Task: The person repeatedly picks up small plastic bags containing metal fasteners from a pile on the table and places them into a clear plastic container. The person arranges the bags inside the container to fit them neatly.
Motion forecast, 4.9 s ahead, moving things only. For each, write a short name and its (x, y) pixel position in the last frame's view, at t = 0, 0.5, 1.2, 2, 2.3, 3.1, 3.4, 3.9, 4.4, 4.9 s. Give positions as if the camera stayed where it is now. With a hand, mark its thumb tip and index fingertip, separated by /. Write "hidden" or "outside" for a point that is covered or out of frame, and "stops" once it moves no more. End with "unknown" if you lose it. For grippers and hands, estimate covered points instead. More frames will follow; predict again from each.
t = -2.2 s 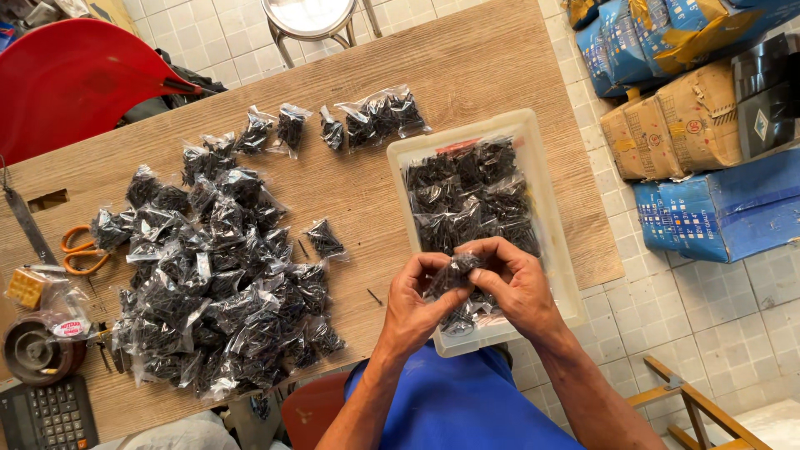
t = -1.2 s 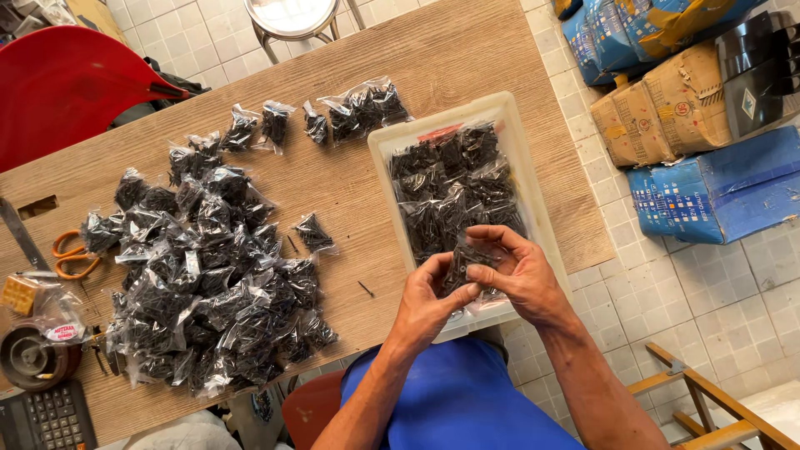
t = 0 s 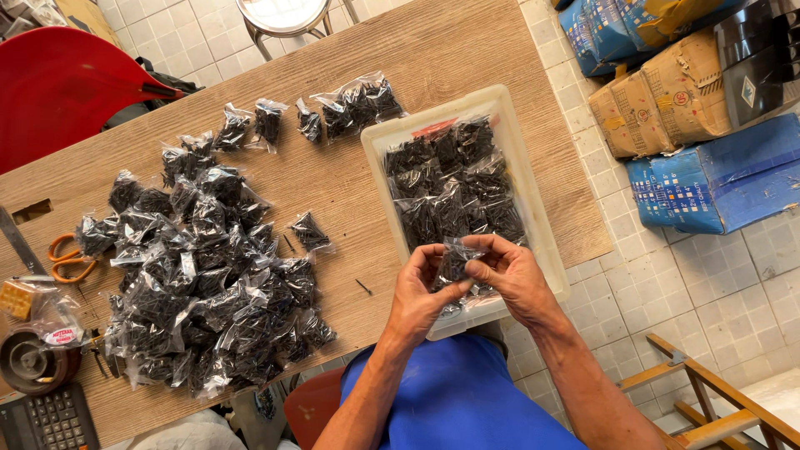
small plastic bag of black screws: (458, 264) (458, 256) (463, 244) (440, 258) (444, 264) (440, 279) (440, 279) (440, 279) (440, 279) hidden
small plastic bag of black screws: hidden hidden hidden hidden hidden hidden hidden (127, 319) (198, 286) (403, 249)
left hand: (478, 285)/(455, 250) (482, 287)/(460, 254) (473, 281)/(451, 240) (440, 290)/(446, 269) (442, 299)/(443, 283) (437, 289)/(440, 268) (375, 274)/(358, 253) (175, 292)/(115, 296) (230, 281)/(205, 272) (418, 272)/(402, 237)
right hand: (466, 263)/(465, 242) (465, 263)/(471, 232) (470, 266)/(478, 225) (455, 274)/(467, 240) (465, 277)/(468, 249) (450, 237)/(445, 215) (426, 247)/(429, 196) (423, 248)/(431, 207) (367, 285)/(364, 251) (423, 266)/(423, 250)

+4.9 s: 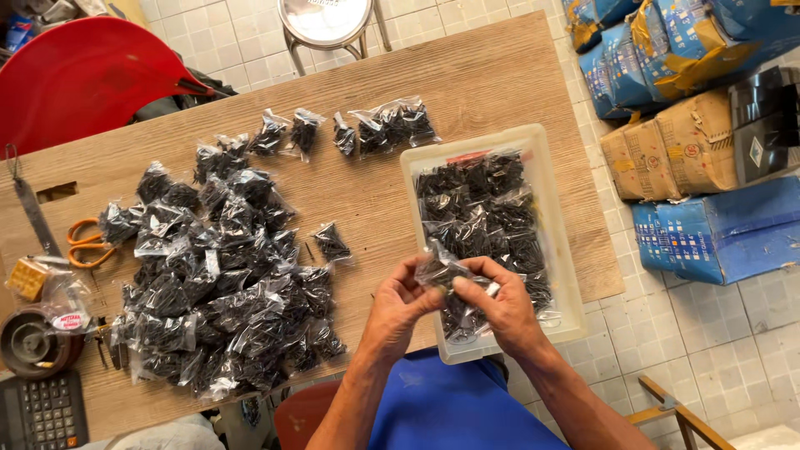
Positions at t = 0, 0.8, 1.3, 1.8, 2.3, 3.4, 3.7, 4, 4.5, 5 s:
small plastic bag of black screws: (444, 271) (503, 259) (506, 243) (505, 167) (503, 164) (503, 175) stops
small plastic bag of black screws: hidden hidden hidden hidden hidden (184, 284) (280, 259) (410, 242) (471, 243) (511, 232)
left hand: (446, 293)/(431, 257) (505, 266)/(503, 259) (511, 243)/(507, 236) (520, 175)/(487, 159) (497, 169)/(485, 177) (206, 271)/(199, 269) (264, 267)/(270, 257) (406, 249)/(403, 231) (481, 254)/(464, 243) (512, 243)/(504, 234)
right hand: (452, 288)/(452, 272) (484, 279)/(496, 269) (499, 272)/(520, 244) (529, 246)/(542, 223) (507, 200)/(493, 174) (433, 240)/(435, 217) (378, 283)/(376, 251) (423, 268)/(430, 247) (485, 268)/(489, 261) (502, 267)/(510, 251)

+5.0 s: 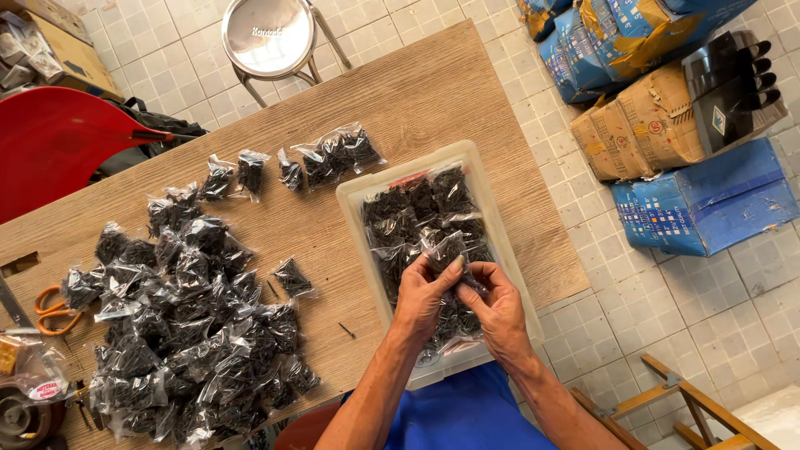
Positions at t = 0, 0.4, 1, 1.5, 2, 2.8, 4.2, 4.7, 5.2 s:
small plastic bag of black screws: (446, 255) (461, 243) (457, 223) hidden hidden (464, 231) stops
small plastic bag of black screws: hidden hidden hidden hidden (200, 312) (251, 286) (472, 291) (481, 275) (469, 265)
left hand: (462, 259)/(455, 249) (476, 253)/(466, 245) (446, 218)/(429, 203) (376, 243)/(367, 237) (215, 297)/(201, 298) (237, 297)/(240, 270) (488, 306)/(476, 291) (491, 280)/(483, 271) (460, 271)/(449, 252)
right hand: (456, 284)/(464, 265) (463, 280)/(486, 252) (458, 247)/(451, 224) (422, 256)/(446, 213) (420, 221)/(435, 181) (345, 306)/(340, 275) (479, 274)/(476, 272) (517, 242)/(520, 231) (471, 290)/(460, 257)

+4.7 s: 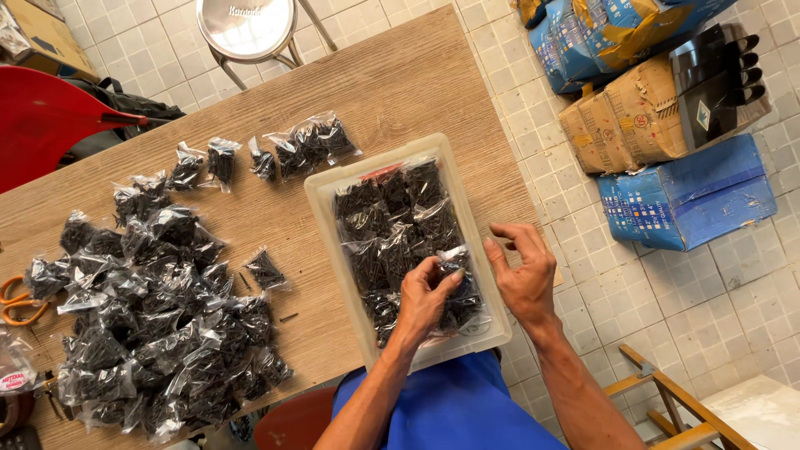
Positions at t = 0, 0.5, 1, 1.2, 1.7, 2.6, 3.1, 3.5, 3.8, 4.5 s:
small plastic bag of black screws: (455, 269) (441, 259) (450, 264) stops
small plastic bag of black screws: hidden hidden hidden (182, 295) (169, 299) (397, 300) (406, 291) (411, 297) (443, 314) (466, 313)
left hand: (463, 274)/(456, 266) (432, 265)/(421, 246) (221, 284)/(212, 287) (222, 273)/(182, 280) (210, 280)/(194, 276) (398, 277)/(423, 273) (422, 283)/(420, 280) (435, 290)/(430, 286) (459, 308)/(448, 312) (446, 304)/(454, 271)
right hand: (487, 238)/(490, 227) (442, 284)/(431, 252) (428, 299)/(433, 256) (424, 296)/(426, 261) (355, 328)/(351, 300) (412, 301)/(419, 281) (416, 306)/(425, 274) (423, 314)/(434, 281) (486, 306)/(503, 281) (468, 313)/(458, 308)

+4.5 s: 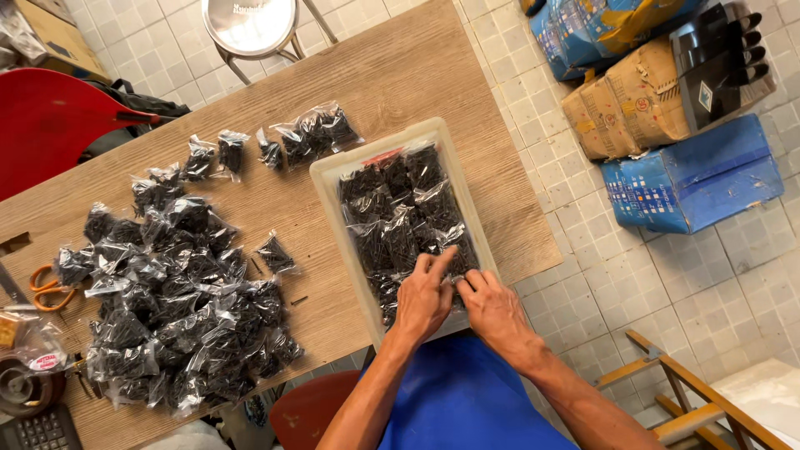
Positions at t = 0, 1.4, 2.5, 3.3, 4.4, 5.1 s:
small plastic bag of black screws: hidden hidden (143, 258) (402, 240) (428, 233) (410, 233)
left hand: (446, 283)/(454, 251) (386, 278)/(387, 265) (122, 273)/(128, 271) (410, 255)/(409, 232) (442, 259)/(434, 249) (419, 242)/(408, 233)
right hand: (468, 292)/(459, 288) (443, 284)/(443, 245) (343, 282)/(343, 253) (413, 251)/(419, 225) (425, 235)/(425, 216) (418, 242)/(414, 217)

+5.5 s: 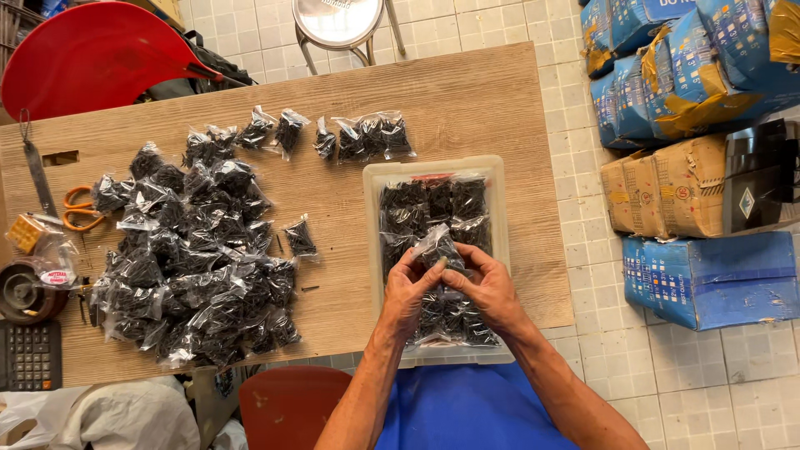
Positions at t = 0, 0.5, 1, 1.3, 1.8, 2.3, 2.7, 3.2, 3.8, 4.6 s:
small plastic bag of black screws: (439, 251) (440, 258) (445, 242) (440, 225) (437, 195) (434, 189) (430, 191) (425, 191) (417, 189) (405, 186)
small plastic bag of black screws: (395, 136) (395, 136) (395, 136) (395, 136) (395, 136) (395, 136) (395, 136) (395, 136) (395, 136) (422, 116)
left hand: (445, 259)/(440, 245) (436, 249)/(433, 242) (444, 249)/(441, 256) (446, 226)/(439, 221) (444, 199)/(424, 182) (459, 211)/(456, 184) (464, 223)/(461, 185) (450, 230)/(444, 194) (459, 257)/(445, 215) (369, 206)/(366, 192)
right hand: (441, 275)/(445, 245) (436, 281)/(443, 251) (448, 260)/(452, 243) (450, 260)/(464, 232) (455, 246)/(463, 227) (459, 237)/(457, 220) (444, 222)/(452, 196) (436, 227)/(445, 194) (408, 161)/(410, 144) (406, 111)/(422, 107)

